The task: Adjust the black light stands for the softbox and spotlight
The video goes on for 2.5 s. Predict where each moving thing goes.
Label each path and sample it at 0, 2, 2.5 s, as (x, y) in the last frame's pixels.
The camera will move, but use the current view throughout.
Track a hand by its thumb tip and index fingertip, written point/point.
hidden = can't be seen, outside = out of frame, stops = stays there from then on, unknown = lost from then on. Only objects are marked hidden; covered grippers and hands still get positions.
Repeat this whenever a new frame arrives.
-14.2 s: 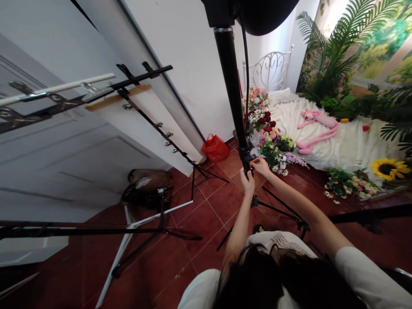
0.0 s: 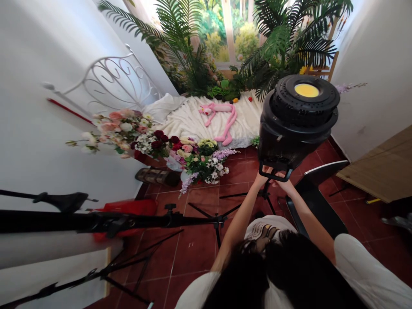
black light stand with softbox: (129, 221) (74, 192) (79, 193)
black light stand with spotlight: (288, 142) (281, 148) (281, 148)
left hand: (271, 167)/(271, 167) (156, 222)/(168, 213) (155, 222)/(168, 214)

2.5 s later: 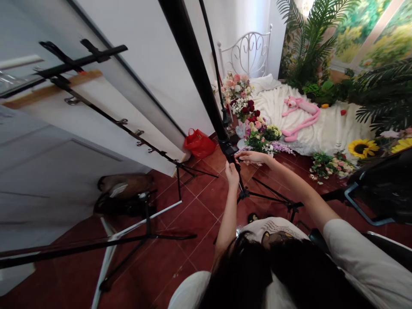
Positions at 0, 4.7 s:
black light stand with softbox: (216, 118) (221, 132)

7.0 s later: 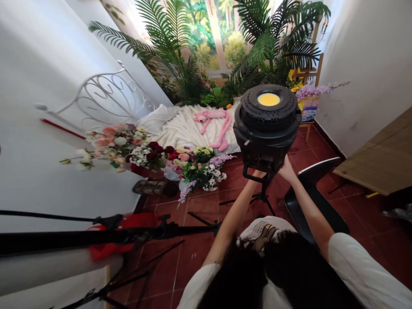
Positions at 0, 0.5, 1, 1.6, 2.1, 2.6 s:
black light stand with spotlight: (266, 144) (259, 142) (265, 117) (277, 97) (277, 88) (279, 86)

